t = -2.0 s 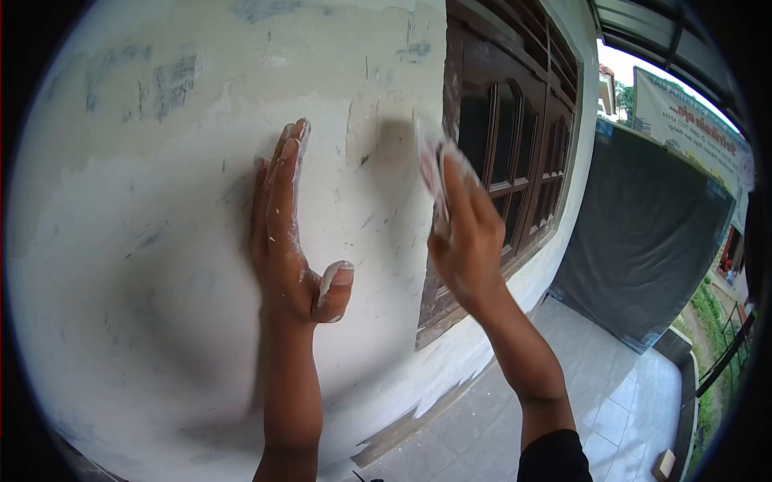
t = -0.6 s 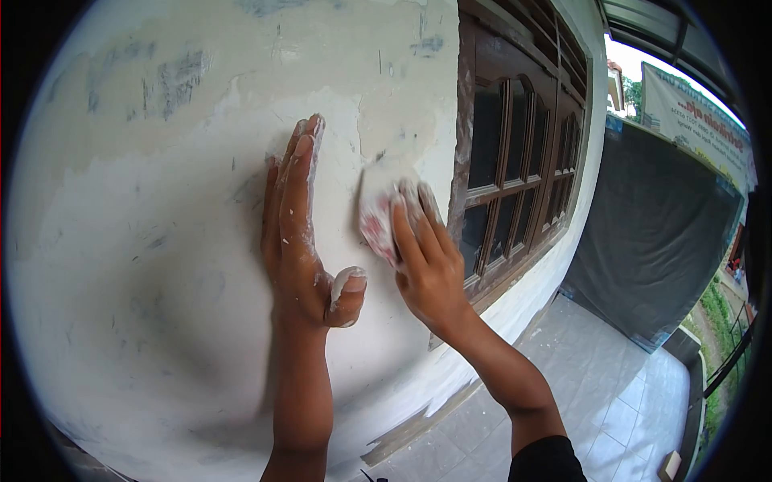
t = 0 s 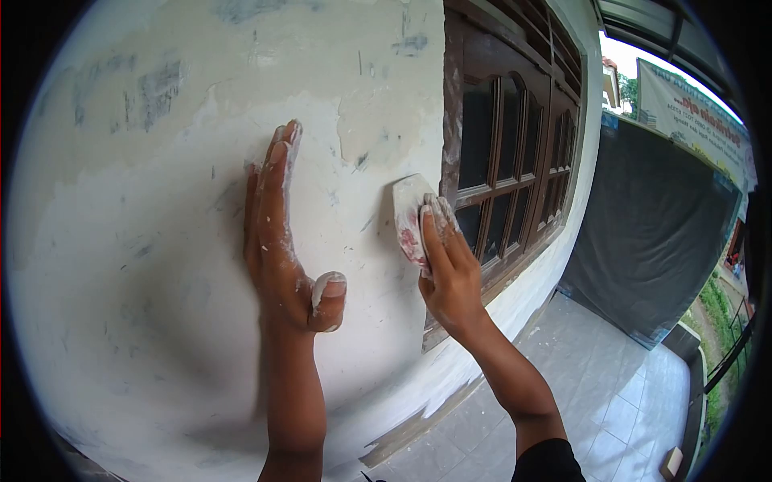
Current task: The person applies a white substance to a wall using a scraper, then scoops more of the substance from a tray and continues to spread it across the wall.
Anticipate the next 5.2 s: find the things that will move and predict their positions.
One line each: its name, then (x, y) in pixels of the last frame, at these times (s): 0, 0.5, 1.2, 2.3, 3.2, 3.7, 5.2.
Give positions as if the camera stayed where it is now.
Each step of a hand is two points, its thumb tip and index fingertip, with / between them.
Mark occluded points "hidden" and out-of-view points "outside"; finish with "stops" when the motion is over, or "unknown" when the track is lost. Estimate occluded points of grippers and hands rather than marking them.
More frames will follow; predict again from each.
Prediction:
putty-covered red plastic scraper: (414, 219) (415, 213) (424, 164) (379, 217) (398, 127) (425, 167) (364, 259)
left hand: (349, 280)/(269, 143) (351, 274)/(272, 142) (355, 266)/(276, 143) (347, 265)/(283, 143) (351, 263)/(277, 144) (356, 262)/(277, 142) (318, 298)/(258, 155)
right hand: (433, 255)/(427, 202) (430, 252)/(428, 200) (434, 216)/(439, 161) (408, 252)/(395, 203) (435, 173)/(409, 118) (439, 220)/(431, 161) (382, 293)/(376, 246)

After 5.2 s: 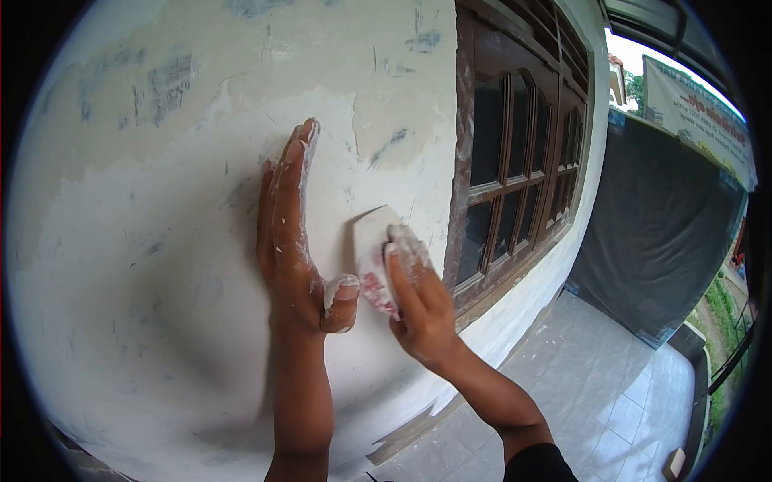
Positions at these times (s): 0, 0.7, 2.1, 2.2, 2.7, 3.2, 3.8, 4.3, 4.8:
putty-covered red plastic scraper: (378, 255) (427, 160) (426, 217) (433, 222) (437, 219) (423, 197) (400, 227) (417, 213) (420, 191)
right hand: (395, 290)/(391, 243) (439, 210)/(444, 148) (438, 259)/(440, 211) (444, 255)/(446, 206) (451, 253)/(450, 203) (440, 239)/(440, 189) (422, 257)/(418, 206) (432, 246)/(431, 197) (438, 230)/(438, 180)

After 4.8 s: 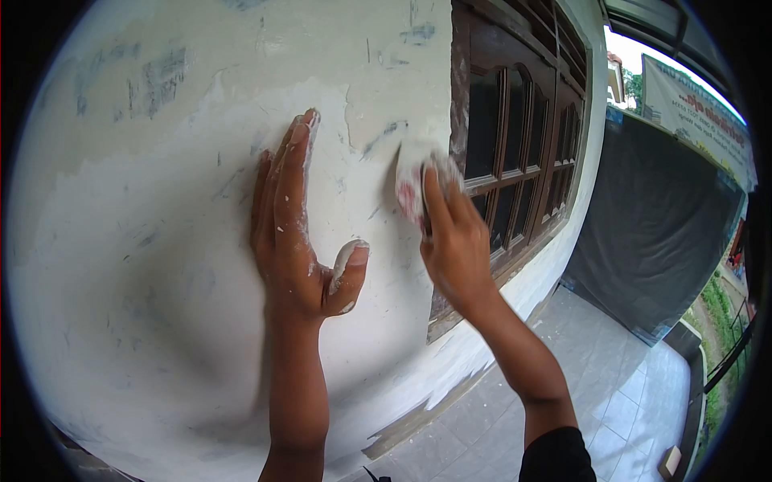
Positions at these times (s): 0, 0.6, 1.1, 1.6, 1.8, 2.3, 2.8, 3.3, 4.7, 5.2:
putty-covered red plastic scraper: (414, 183) (425, 208) (401, 185) (388, 146) (393, 215) (389, 223) (476, 273) (426, 406) outside outside
right hand: (432, 223)/(432, 172) (447, 239)/(441, 184) (418, 216)/(419, 168) (406, 186)/(410, 131) (416, 248)/(410, 191) (418, 256)/(397, 199) (484, 291)/(488, 259) (453, 406)/(433, 381) outside outside

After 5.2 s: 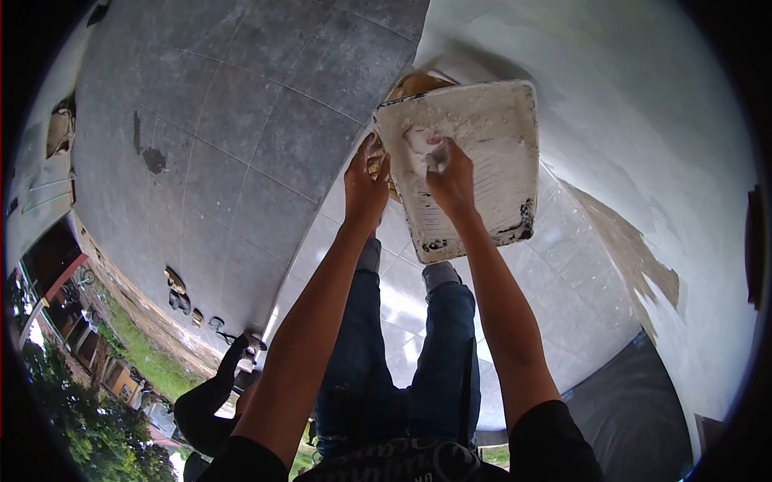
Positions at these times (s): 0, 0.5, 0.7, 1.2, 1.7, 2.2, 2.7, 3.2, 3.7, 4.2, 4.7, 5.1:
putty-covered red plastic scraper: (423, 147) (428, 124) (422, 133) (425, 136) (503, 114) (494, 143) (404, 157) (436, 152) (444, 135) (476, 114) (477, 102) (477, 102)
right hand: (434, 164)/(434, 144) (427, 151)/(439, 122) (424, 153)/(433, 132) (426, 163)/(437, 130) (502, 134)/(508, 110) (479, 163)/(494, 140) (410, 173)/(415, 152) (437, 177)/(449, 150) (431, 158)/(450, 131) (491, 151)/(480, 116) (500, 120)/(482, 99) (498, 115)/(479, 98)

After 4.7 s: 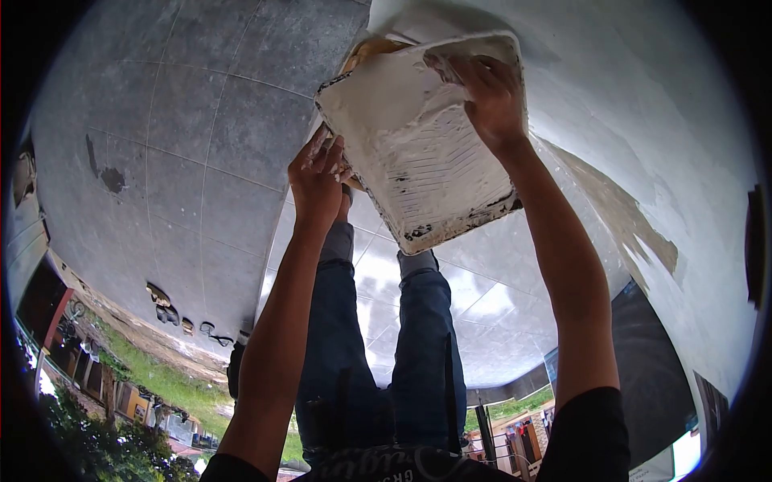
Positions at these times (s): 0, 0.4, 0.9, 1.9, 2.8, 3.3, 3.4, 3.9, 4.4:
putty-covered red plastic scraper: (449, 66) (449, 66) hidden hidden hidden hidden hidden hidden (483, 102)
right hand: (478, 86)/(455, 63) (475, 80)/(451, 62) (420, 119)/(394, 107) (420, 159)/(401, 127) (368, 142)/(372, 111) (375, 126)/(380, 100) (406, 116)/(417, 88) (409, 137)/(406, 105) (475, 107)/(479, 78)

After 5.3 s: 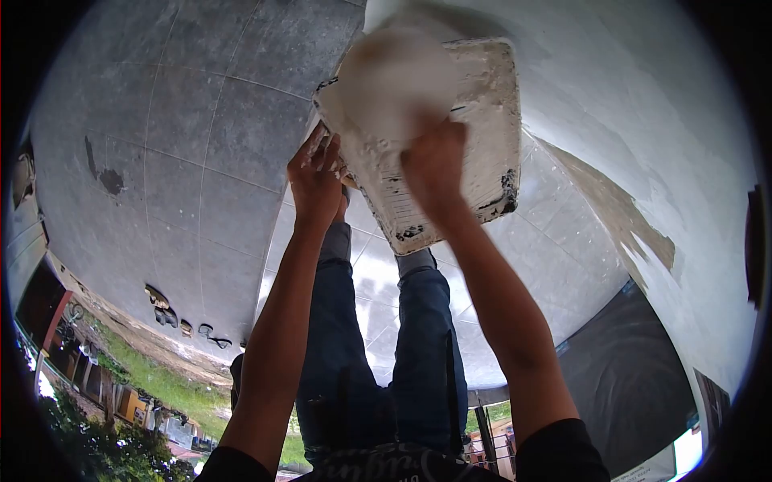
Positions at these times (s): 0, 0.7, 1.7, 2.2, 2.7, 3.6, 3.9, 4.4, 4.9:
right hand: (416, 139)/(410, 110) (408, 118)/(400, 105) (412, 189)/(418, 150) (422, 185)/(419, 145) (409, 187)/(428, 150) (394, 154)/(408, 111) (463, 107)/(466, 70) (468, 97)/(463, 58) (478, 87)/(457, 54)

